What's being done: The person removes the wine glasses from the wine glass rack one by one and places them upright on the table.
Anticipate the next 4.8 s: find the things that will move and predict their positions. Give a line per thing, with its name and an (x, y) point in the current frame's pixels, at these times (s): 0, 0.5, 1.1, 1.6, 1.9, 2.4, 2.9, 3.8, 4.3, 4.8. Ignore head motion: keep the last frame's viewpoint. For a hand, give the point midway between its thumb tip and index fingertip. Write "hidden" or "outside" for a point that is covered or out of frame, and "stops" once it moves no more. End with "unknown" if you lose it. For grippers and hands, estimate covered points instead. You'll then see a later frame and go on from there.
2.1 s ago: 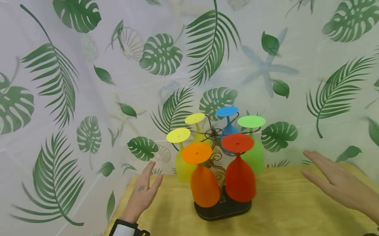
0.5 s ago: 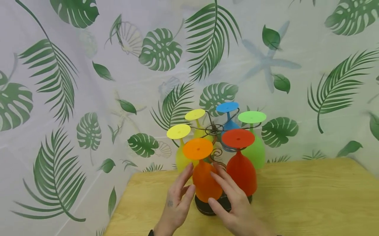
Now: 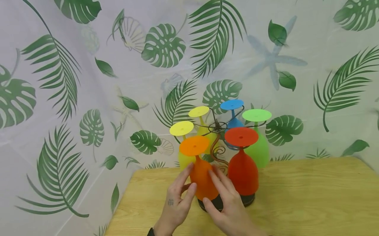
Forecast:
orange plastic wine glass: (203, 176) (199, 172) (207, 170) (212, 172) (213, 177) (211, 187) (212, 200) (210, 209) (214, 211) (215, 216)
left hand: (201, 168) (199, 164) (207, 162) (211, 163) (211, 168) (214, 181) (216, 192) (213, 202) stops
right hand: (210, 177) (206, 175) (212, 173) (217, 176) (216, 180) (216, 190) (223, 200) (217, 218) (221, 223) (224, 216)

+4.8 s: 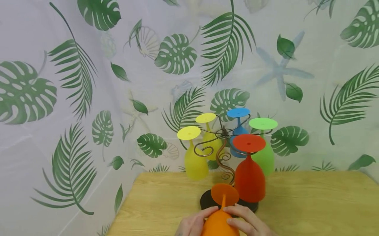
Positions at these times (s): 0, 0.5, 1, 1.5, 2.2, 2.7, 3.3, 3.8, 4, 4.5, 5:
orange plastic wine glass: (221, 220) (227, 221) (222, 223) (224, 226) (224, 224) (226, 227) stops
left hand: (218, 204) (214, 198) (213, 200) (216, 203) (216, 202) (210, 199) (221, 176) (240, 174) (243, 174) (246, 177) (242, 178)
right hand: (230, 221) (232, 212) (228, 215) (230, 217) (229, 217) (246, 214) (261, 171) (252, 167) (254, 167) (257, 171) (251, 174)

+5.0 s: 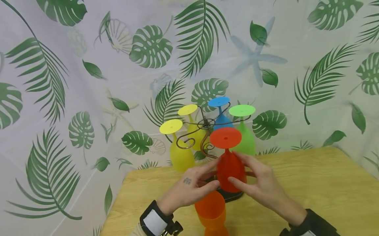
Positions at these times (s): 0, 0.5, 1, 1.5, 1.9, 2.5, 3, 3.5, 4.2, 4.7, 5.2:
red plastic wine glass: (230, 167) (224, 165) (223, 161) (226, 158) (231, 156) (238, 160) (242, 163) (243, 170) (243, 183) (244, 189) (246, 191)
left hand: (224, 165) (220, 162) (219, 158) (222, 154) (228, 153) (235, 156) (238, 160) (239, 168) (239, 179) (243, 182) (244, 181)
right hand: (233, 161) (228, 157) (225, 154) (228, 151) (234, 150) (241, 153) (245, 156) (246, 163) (245, 176) (247, 179) (249, 176)

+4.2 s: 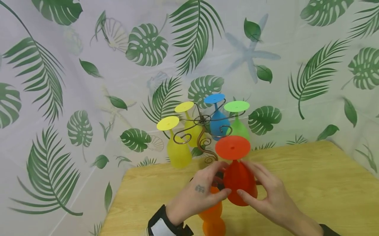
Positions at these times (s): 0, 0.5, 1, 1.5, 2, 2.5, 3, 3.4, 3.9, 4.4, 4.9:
red plastic wine glass: (239, 178) (240, 184) (242, 185) (241, 185) (240, 185) (239, 191) (235, 193) (236, 190) (235, 190) (236, 197) (236, 200)
left hand: (234, 173) (237, 176) (239, 175) (238, 173) (236, 169) (234, 170) (230, 170) (230, 171) (226, 173) (226, 186) (223, 189)
right hand: (240, 170) (242, 173) (243, 170) (250, 172) (246, 177) (242, 186) (241, 184) (238, 185) (238, 185) (238, 188) (237, 191)

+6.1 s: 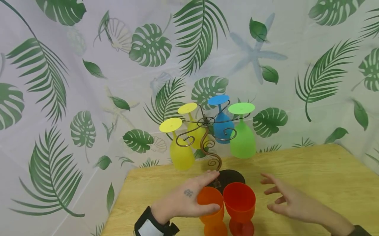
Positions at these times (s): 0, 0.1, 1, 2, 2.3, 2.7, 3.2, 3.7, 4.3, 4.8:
green plastic wine glass: (242, 135) (242, 135) (242, 135) (243, 134) (245, 135) (246, 137) (240, 140) (235, 139) (238, 134) (243, 132)
left hand: (224, 183) (222, 180) (235, 154) (243, 141) (244, 140) (244, 143) (238, 144) (234, 144) (237, 139) (241, 137)
right hand: (261, 182) (266, 175) (254, 139) (247, 134) (248, 134) (250, 137) (245, 139) (240, 137) (242, 132) (246, 130)

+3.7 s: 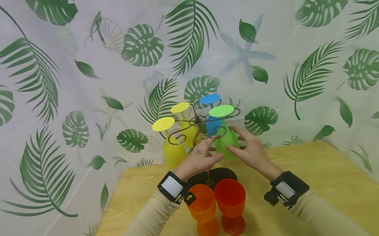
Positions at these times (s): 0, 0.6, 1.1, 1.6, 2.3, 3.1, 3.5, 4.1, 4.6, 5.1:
green plastic wine glass: (226, 137) (230, 133) (234, 131) (241, 133) (243, 138) (247, 150) (247, 157) (249, 162) (252, 166) (257, 173)
left hand: (225, 142) (228, 137) (232, 135) (239, 136) (241, 141) (245, 150) (248, 155) (251, 156) (250, 158) (243, 160)
right hand: (231, 135) (233, 130) (237, 129) (244, 130) (248, 136) (253, 147) (256, 149) (255, 171) (256, 172) (263, 171)

